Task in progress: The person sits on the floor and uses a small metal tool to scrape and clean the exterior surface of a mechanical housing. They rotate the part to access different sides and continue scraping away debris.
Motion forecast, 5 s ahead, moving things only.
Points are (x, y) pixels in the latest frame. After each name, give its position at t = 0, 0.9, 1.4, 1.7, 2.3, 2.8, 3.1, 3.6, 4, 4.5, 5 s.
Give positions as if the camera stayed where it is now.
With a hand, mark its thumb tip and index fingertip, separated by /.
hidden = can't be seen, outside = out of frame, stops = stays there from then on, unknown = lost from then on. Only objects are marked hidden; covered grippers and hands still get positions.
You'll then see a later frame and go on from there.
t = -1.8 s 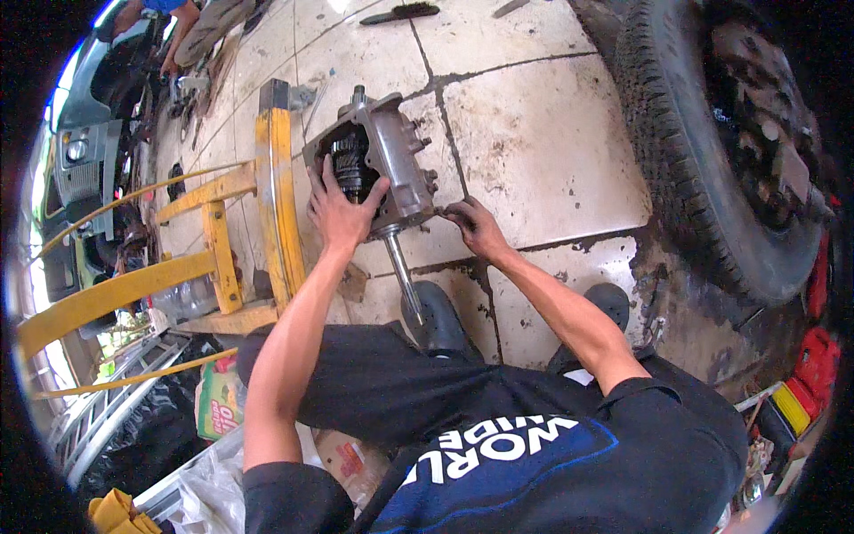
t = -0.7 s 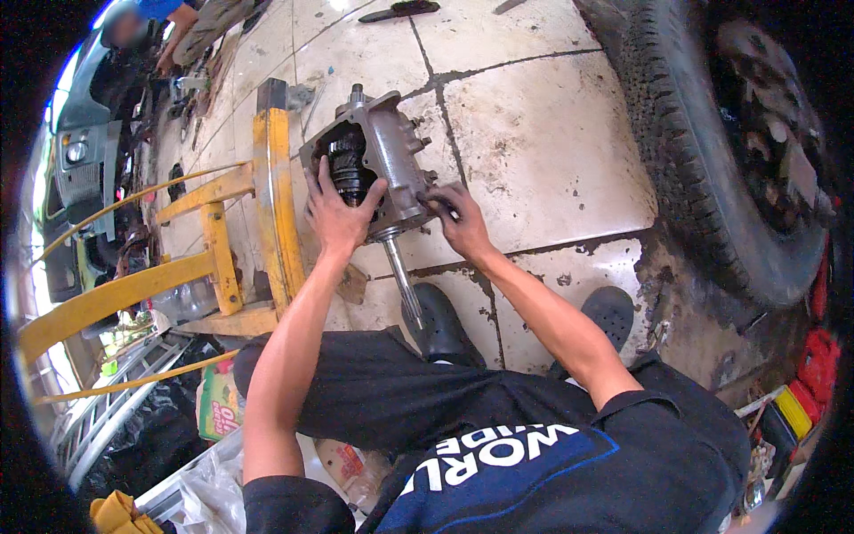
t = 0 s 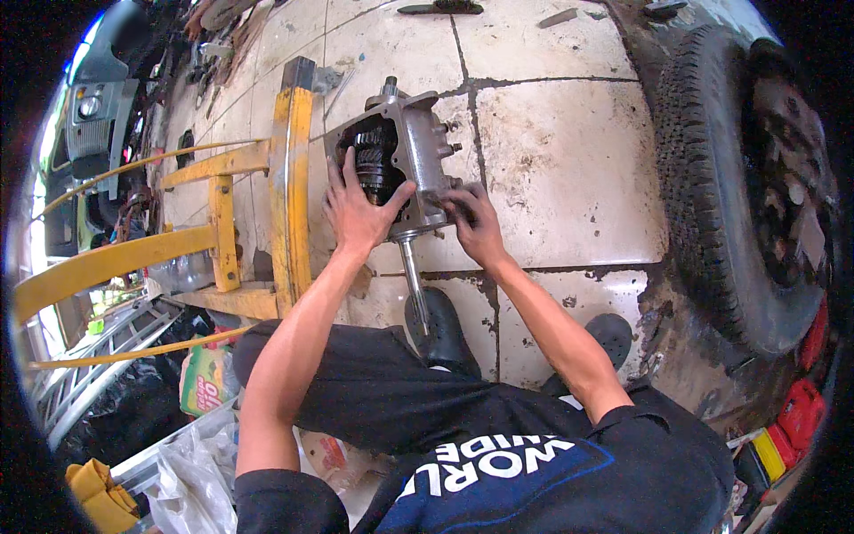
small metal scraper: (450, 203) (455, 207) (445, 201) (454, 208) (470, 191) (450, 200) (462, 203) (447, 202) (459, 198) (458, 203) (463, 209)
right hand: (449, 205)/(444, 194) (453, 210)/(451, 197) (449, 202)/(445, 193) (451, 204)/(447, 196) (463, 191)/(460, 181) (452, 212)/(439, 192) (455, 209)/(451, 192) (455, 204)/(442, 194) (463, 209)/(450, 189) (467, 207)/(452, 188) (459, 210)/(458, 200)

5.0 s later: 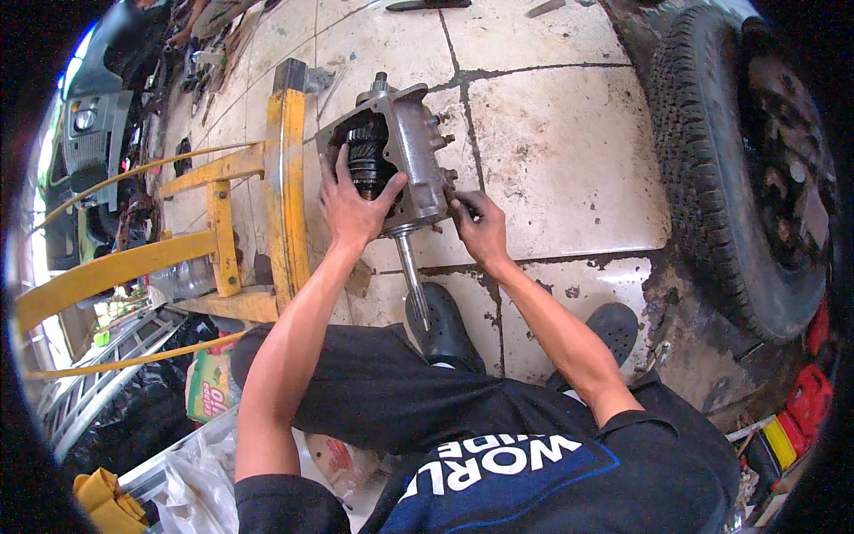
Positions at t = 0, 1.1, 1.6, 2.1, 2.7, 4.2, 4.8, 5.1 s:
small metal scraper: (459, 202) (461, 194) (456, 211) (459, 214) (456, 202) (460, 211) (461, 206) (477, 212)
right hand: (455, 203)/(454, 193) (456, 196)/(455, 187) (451, 208)/(450, 199) (458, 216)/(453, 195) (448, 203)/(446, 190) (461, 212)/(451, 197) (458, 216)/(447, 191) (481, 217)/(476, 205)

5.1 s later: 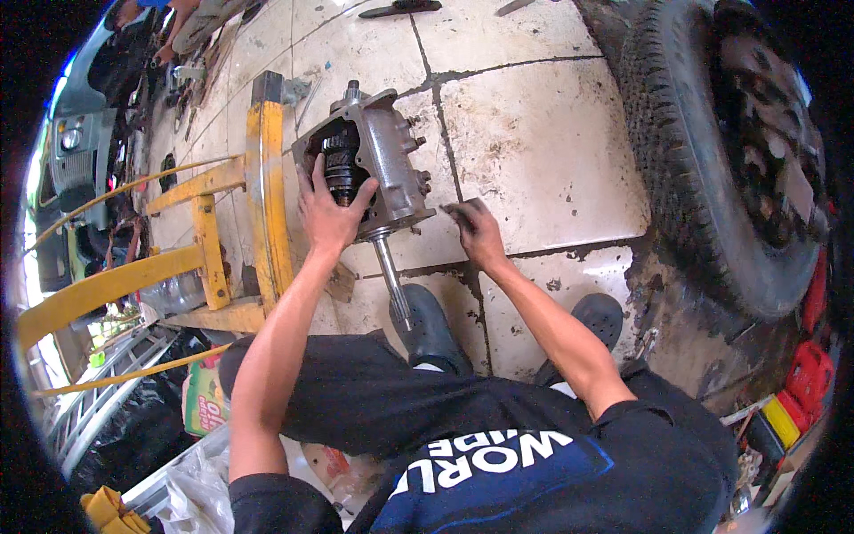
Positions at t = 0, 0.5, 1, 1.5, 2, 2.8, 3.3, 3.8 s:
small metal scraper: (451, 212) (426, 199) (450, 224) (453, 219) (432, 201) (444, 191) (438, 190) (446, 196)
left hand: (376, 185)/(317, 155) (362, 182)/(313, 161) (361, 181)/(311, 162) (365, 180)/(315, 160) (373, 177)/(353, 138) (404, 138)/(380, 85) (412, 115)/(389, 81) (408, 116)/(388, 86)
right hand: (455, 217)/(449, 206) (429, 209)/(408, 182) (464, 235)/(440, 225) (465, 229)/(443, 218) (423, 204)/(420, 194) (437, 194)/(440, 185) stops

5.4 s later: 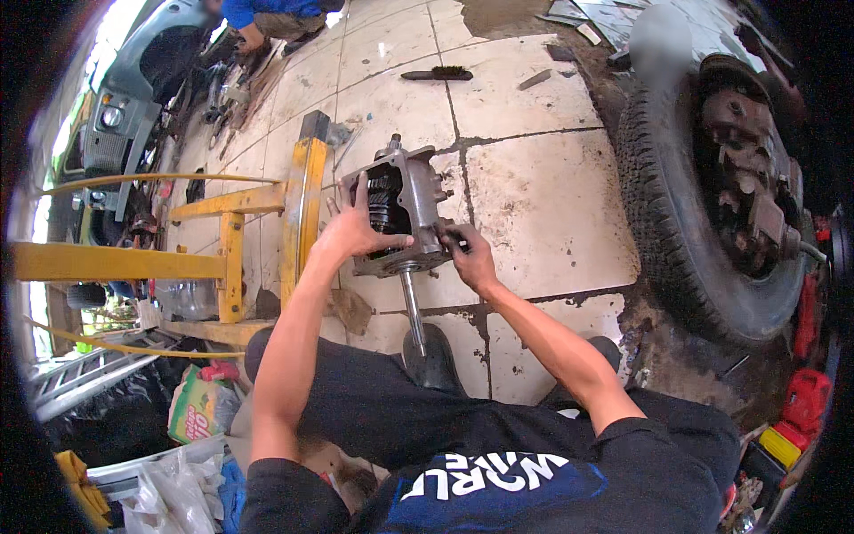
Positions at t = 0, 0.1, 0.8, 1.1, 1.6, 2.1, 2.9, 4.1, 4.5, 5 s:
left hand: (407, 247)/(356, 172) (403, 250)/(352, 175) (412, 257)/(363, 182) (425, 277)/(409, 190) (415, 277)/(413, 190) (412, 263)/(411, 188) (417, 262)/(413, 179) (405, 243)/(359, 192) (412, 238)/(342, 199) (416, 232)/(344, 194)

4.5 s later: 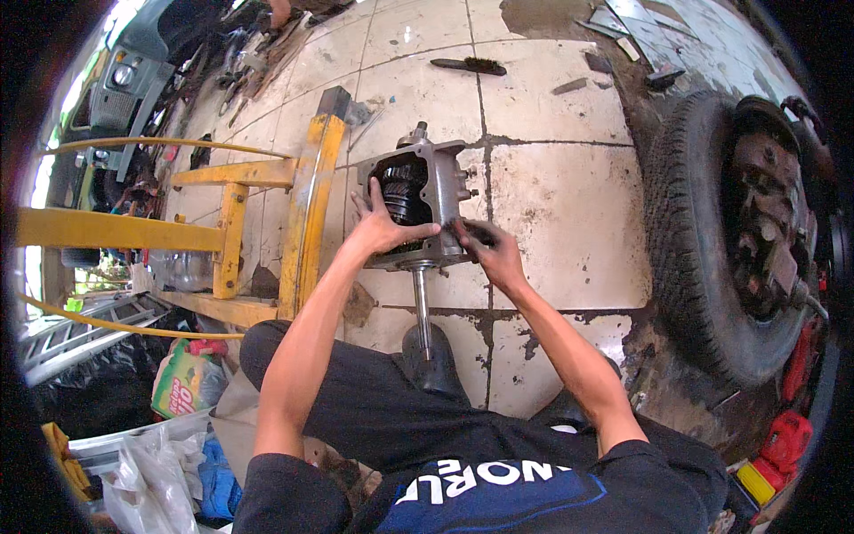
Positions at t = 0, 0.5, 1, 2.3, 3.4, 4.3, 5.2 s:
small metal scraper: (471, 231) (472, 237) (472, 246) (472, 251) (475, 253) (476, 253) (474, 239)
left hand: (434, 235)/(361, 183) (438, 228)/(364, 178) (442, 230)/(364, 178) (441, 230)/(364, 180) (425, 222)/(359, 174) (418, 259)/(355, 204) (450, 234)/(431, 180)
right hand: (464, 244)/(463, 231) (464, 244)/(466, 237) (462, 246)/(467, 235) (465, 254)/(467, 241) (484, 270)/(459, 246) (479, 262)/(480, 252) (469, 245)/(472, 231)

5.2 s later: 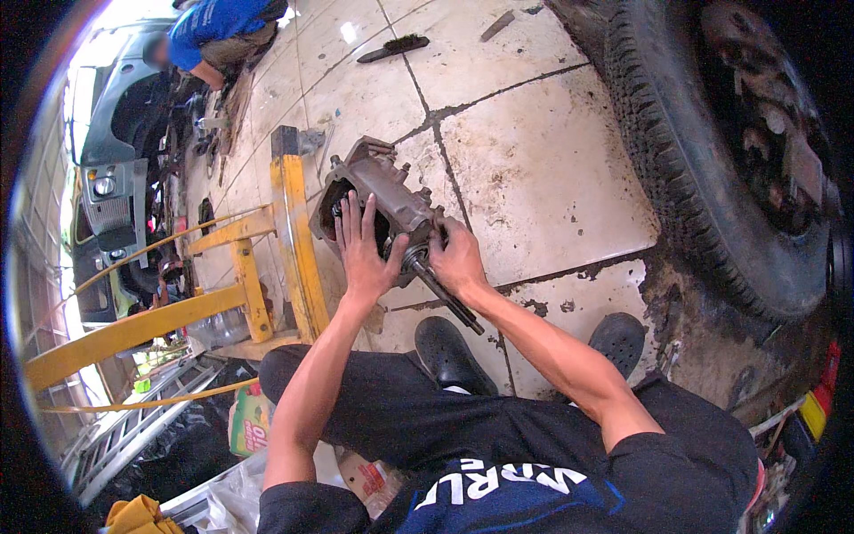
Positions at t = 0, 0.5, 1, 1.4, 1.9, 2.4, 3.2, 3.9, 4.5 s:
small metal scraper: (440, 228) (438, 230) (441, 228) (443, 233) (440, 233) (463, 224) (445, 223) stops
right hand: (435, 237)/(436, 220) (442, 246)/(437, 223) (445, 241)/(436, 220) (448, 245)/(440, 225) (442, 252)/(436, 223) (460, 236)/(457, 215) (449, 245)/(443, 218) (444, 250)/(438, 218) (438, 240)/(441, 212)

